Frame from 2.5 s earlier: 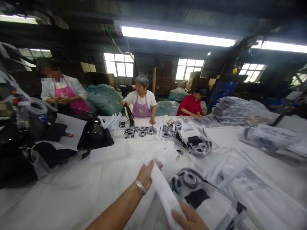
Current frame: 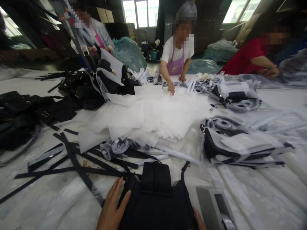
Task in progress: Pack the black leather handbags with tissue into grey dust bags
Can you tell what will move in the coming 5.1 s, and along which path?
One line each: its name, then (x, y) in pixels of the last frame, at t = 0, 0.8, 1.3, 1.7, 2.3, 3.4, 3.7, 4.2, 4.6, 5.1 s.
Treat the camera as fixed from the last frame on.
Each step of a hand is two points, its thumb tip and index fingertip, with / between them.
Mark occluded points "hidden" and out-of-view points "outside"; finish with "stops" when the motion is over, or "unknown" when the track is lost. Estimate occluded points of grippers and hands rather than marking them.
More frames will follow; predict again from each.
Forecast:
black leather handbag with gold clasp: (157, 201) outside outside outside outside outside outside outside outside outside
black leather shoulder strap: hidden hidden hidden (152, 192) (162, 183) (163, 184) (163, 182) (164, 181) (164, 178) (163, 178)
left hand: (128, 192)/(123, 179) outside unknown

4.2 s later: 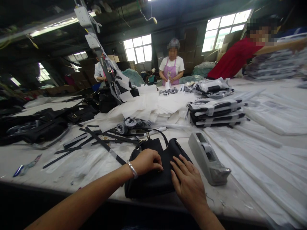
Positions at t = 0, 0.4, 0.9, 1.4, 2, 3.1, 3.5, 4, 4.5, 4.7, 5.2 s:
black leather handbag with gold clasp: (158, 170) (156, 170) (155, 169) (156, 168) (155, 172) (152, 169) (152, 165) (152, 166) (151, 166) (152, 164) (154, 165)
left hand: (164, 170)/(161, 168) (160, 162)/(159, 166) (157, 159)/(154, 163) (154, 164)/(151, 167) (152, 175)/(152, 177) (135, 158)/(135, 155) (89, 225)/(96, 227) outside (124, 187)/(122, 182) (124, 183)/(125, 183) (139, 205)/(141, 206)
right hand: (173, 171)/(170, 162) (173, 170)/(170, 161) (171, 166)/(169, 156) (171, 164)/(170, 156) (172, 165)/(170, 158) (158, 161)/(155, 160) (169, 171)/(167, 163) (143, 192)/(139, 173) (134, 178)/(138, 166) (137, 177)/(139, 166) (138, 177)/(138, 165)

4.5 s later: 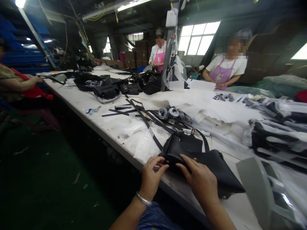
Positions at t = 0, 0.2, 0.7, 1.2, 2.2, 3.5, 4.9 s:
black leather handbag with gold clasp: (197, 163) (197, 162) (197, 164) (196, 163) (199, 162) (191, 154) (190, 156)
left hand: (167, 165)/(165, 160) (167, 162)/(166, 163) (177, 189)/(177, 190) (165, 167)/(164, 165) (174, 185)/(171, 184) (210, 189)/(205, 186) (203, 191)/(205, 190)
right hand: (179, 164)/(182, 155) (179, 164)/(182, 155) (179, 164)/(182, 155) (178, 163)/(180, 154) (188, 170)/(185, 158) (228, 191)/(223, 188) (221, 192)/(222, 184)

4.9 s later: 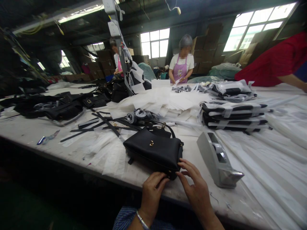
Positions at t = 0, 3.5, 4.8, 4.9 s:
black leather handbag with gold clasp: (154, 151) (161, 160) (161, 166) (161, 167)
black leather shoulder strap: (170, 128) (170, 128) (175, 132) (175, 132)
right hand: (180, 172)/(179, 165) (199, 160)/(198, 148) (198, 165)/(199, 151) (199, 166)/(200, 152)

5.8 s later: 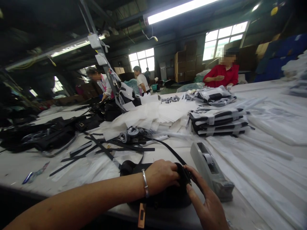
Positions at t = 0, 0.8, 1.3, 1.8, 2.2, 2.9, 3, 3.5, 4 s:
black leather handbag with gold clasp: (156, 189) (156, 191) (155, 190) (158, 179) stops
black leather shoulder strap: (168, 147) (165, 147) (159, 144) (163, 144) (157, 131) (142, 151) (138, 165) (131, 195) (126, 226)
left hand: (181, 187)/(179, 180) (179, 178)/(176, 179) (177, 181)/(177, 181) (152, 145)/(151, 144) (151, 136)/(149, 121) (96, 155)/(98, 144) (87, 176)/(90, 162) (71, 215)/(75, 198) outside
right hand: (188, 185)/(187, 168) (187, 183)/(190, 164) (194, 175)/(188, 165) (166, 147)/(167, 144) (157, 132)/(158, 136) (193, 151)/(181, 143) (193, 164)/(179, 157) (193, 191)/(181, 184) (180, 198)/(190, 213)

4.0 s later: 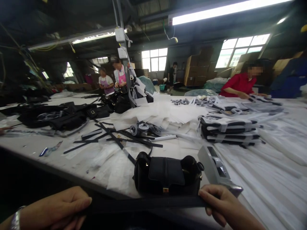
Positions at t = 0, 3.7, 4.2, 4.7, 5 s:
black leather shoulder strap: (144, 204) (150, 190) (172, 187) (184, 180) (186, 160)
right hand: (197, 190)/(203, 205) (211, 195)/(205, 185) (209, 193)/(206, 185) (193, 186)/(190, 175) (207, 173)/(204, 161)

